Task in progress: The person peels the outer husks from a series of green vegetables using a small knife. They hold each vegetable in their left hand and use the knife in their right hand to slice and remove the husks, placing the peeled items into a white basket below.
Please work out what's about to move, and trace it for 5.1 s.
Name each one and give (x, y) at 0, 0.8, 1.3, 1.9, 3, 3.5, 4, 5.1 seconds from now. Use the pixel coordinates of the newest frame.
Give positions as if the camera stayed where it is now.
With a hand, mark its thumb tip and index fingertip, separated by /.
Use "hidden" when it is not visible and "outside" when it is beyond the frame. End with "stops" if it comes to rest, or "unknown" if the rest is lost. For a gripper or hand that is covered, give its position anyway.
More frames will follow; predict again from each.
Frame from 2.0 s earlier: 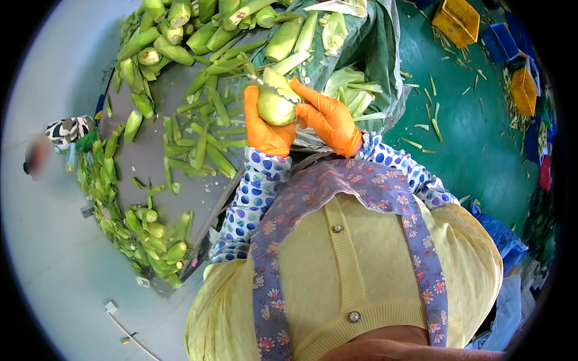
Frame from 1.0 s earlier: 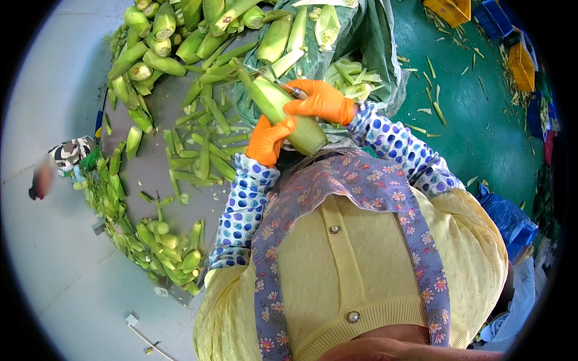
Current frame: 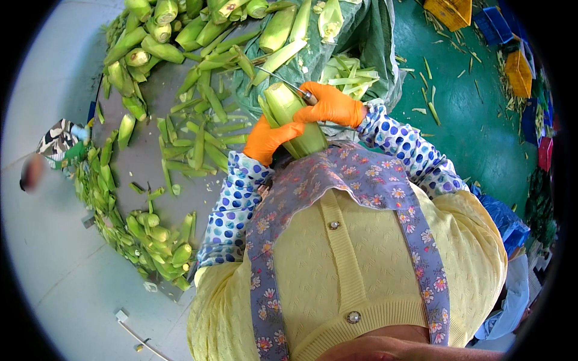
small curved knife: (287, 84) (300, 66) (308, 62) (360, 80) (361, 36) (319, 62) (319, 56) (297, 93)
ear of corn: (294, 120) (298, 119) (295, 117) (258, 102) (228, 98) (294, 90) (277, 88) (209, 88)
left hand: (296, 130)/(298, 106) (285, 130)/(295, 113) (280, 102)/(285, 92) (234, 108)/(236, 96) (190, 109)/(194, 94) (300, 112)/(303, 82) (307, 118)/(297, 95) (213, 82)/(222, 78)
right hand: (300, 116)/(298, 100) (309, 104)/(304, 96) (312, 99)/(310, 90) (356, 63)/(360, 66) (353, 54)/(352, 41) (309, 82)/(287, 80) (295, 84)/(292, 80) (293, 127)/(296, 127)

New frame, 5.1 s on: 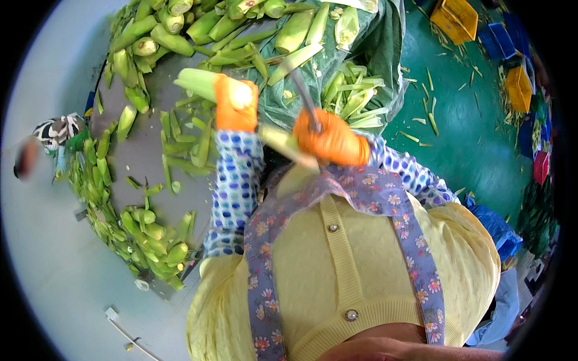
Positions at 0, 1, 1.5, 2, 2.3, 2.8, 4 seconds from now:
small curved knife: (305, 101) (343, 63) (334, 55) (318, 96) (327, 75) (310, 115) (327, 56)
ear of corn: (215, 88) (272, 89) (278, 96) (268, 94) (286, 109) (311, 117) (260, 239)
left hand: (220, 83)/(228, 79) (275, 91)/(280, 80) (278, 99)/(283, 84) (253, 87)/(261, 80) (284, 121)/(262, 80) (330, 132)/(327, 113) (269, 228)/(262, 225)
right hand: (300, 135)/(301, 135) (316, 83)/(308, 78) (314, 69)/(303, 75) (306, 110)/(303, 77) (314, 115)/(305, 99) (334, 119)/(332, 112) (335, 74)/(334, 70)

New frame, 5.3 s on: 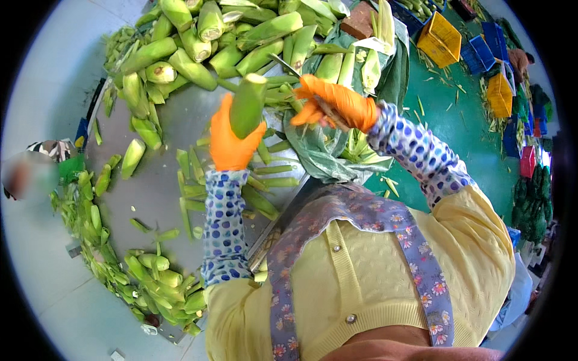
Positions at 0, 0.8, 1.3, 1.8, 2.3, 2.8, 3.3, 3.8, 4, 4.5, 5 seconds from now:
small curved knife: (303, 81) (345, 151) (347, 142) (348, 135) (353, 142) (356, 125) (381, 120) (395, 122) (394, 120) (390, 113) (386, 108)
ear of corn: (247, 106) (330, 143) (338, 165) (334, 160) (333, 164) (335, 183) (336, 147) (298, 148) (302, 145) (313, 137) (290, 218)
left hand: (266, 125)/(240, 96) (331, 130)/(343, 124) (332, 158)/(356, 152) (352, 170)/(349, 149) (343, 184)/(347, 157) (337, 179)/(343, 160) (333, 161)/(331, 149) (305, 149)/(298, 136) (311, 143)/(302, 127) (324, 143)/(310, 115) (292, 218)/(280, 204)
right hand: (308, 83)/(294, 98) (363, 162)/(362, 131) (391, 94)/(387, 86) (349, 155)/(340, 133) (348, 161)/(344, 148) (366, 175)/(353, 158) (362, 152)/(366, 141) (392, 107)/(394, 107) (384, 101)/(379, 95) (381, 107)/(380, 105) (378, 121)/(378, 119)

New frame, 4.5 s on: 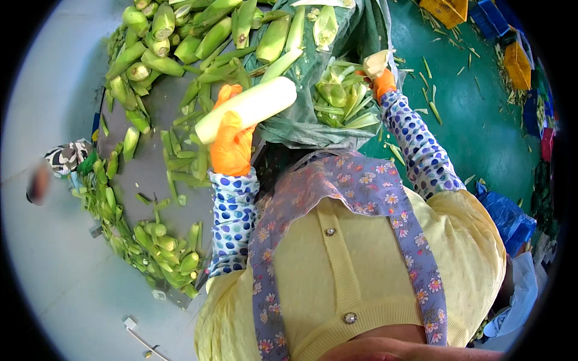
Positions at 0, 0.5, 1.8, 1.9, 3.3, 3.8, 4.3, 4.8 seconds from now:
small curved knife: (372, 73) (369, 67) (204, 65) (234, 75) hidden (278, 98) (279, 87) (316, 72)
ear of corn: (246, 109) (246, 188) hidden hidden hidden hidden hidden hidden
ear of corn: (217, 10) (217, 10) (208, 105) (224, 111) (276, 130) (281, 138) (287, 138) (280, 112)
left hand: (236, 115)/(232, 89) (251, 189)/(244, 175) (203, 103)/(203, 88) (208, 105)/(219, 96) (251, 130)/(270, 108) (289, 151)/(288, 124) (280, 150)/(282, 127) (285, 128)/(271, 101)
right hand: (363, 67)/(364, 65) (360, 82)/(362, 81) (211, 94)/(215, 77) (249, 87)/(248, 62) (305, 85)/(309, 61) (289, 138)/(280, 122) (294, 125)/(282, 117) (303, 109)/(300, 100)

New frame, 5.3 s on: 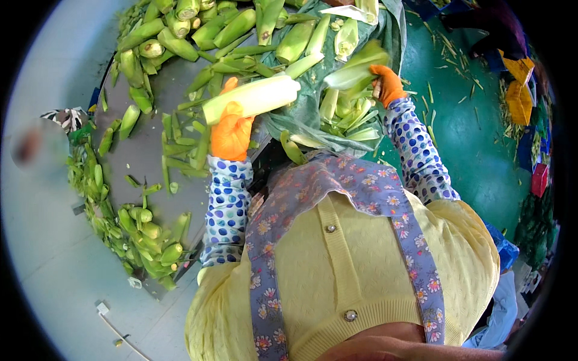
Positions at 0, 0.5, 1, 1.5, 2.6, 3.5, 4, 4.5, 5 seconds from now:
small curved knife: (377, 88) (306, 72) (308, 89) (363, 80) (307, 58) (315, 113) (315, 121) (315, 128) (323, 114)
ear of corn: (252, 98) (283, 108) (280, 107) (260, 93) (294, 129) (271, 99) (296, 137) (309, 144) (323, 139)
left hand: (237, 106)/(238, 81) (274, 96)/(273, 76) (297, 107)/(276, 81) (247, 102)/(235, 76) (273, 96)/(308, 97) (253, 83)/(259, 66) (304, 146)/(305, 124) (327, 151)/(322, 130) (336, 166)/(335, 138)
right hand: (368, 65)/(370, 67) (303, 106)/(294, 102) (300, 117)/(302, 110) (356, 67)/(354, 72) (300, 81)/(291, 69) (304, 128)/(296, 134) (318, 109)/(311, 114) (337, 135)/(334, 125) (352, 120)/(350, 114)

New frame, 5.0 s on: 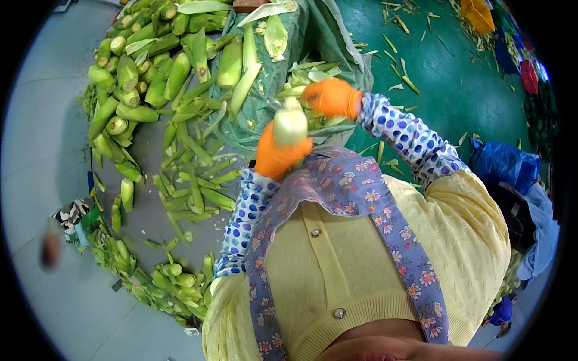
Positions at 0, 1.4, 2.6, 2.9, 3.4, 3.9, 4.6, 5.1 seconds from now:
small curved knife: (287, 103) (168, 89) (232, 152) (230, 157) (226, 167) hidden hidden (252, 100)
ear of corn: (177, 77) (138, 94) (210, 188) (214, 219) (189, 191) (150, 207) (177, 240) (244, 200)
left hand: (313, 151)/(302, 123) (217, 208)/(208, 201) (219, 141)/(237, 124) (214, 176)/(247, 150) (197, 144)/(225, 118) (188, 138)/(217, 97) (227, 186)/(235, 117) (273, 150)/(262, 109)
right hand: (318, 97)/(315, 92) (185, 79)/(168, 73) (270, 144)/(249, 113) (306, 37)/(303, 20) (256, 177)/(236, 132) (245, 148)/(230, 116) (309, 36)/(308, 28) (267, 140)/(257, 119)

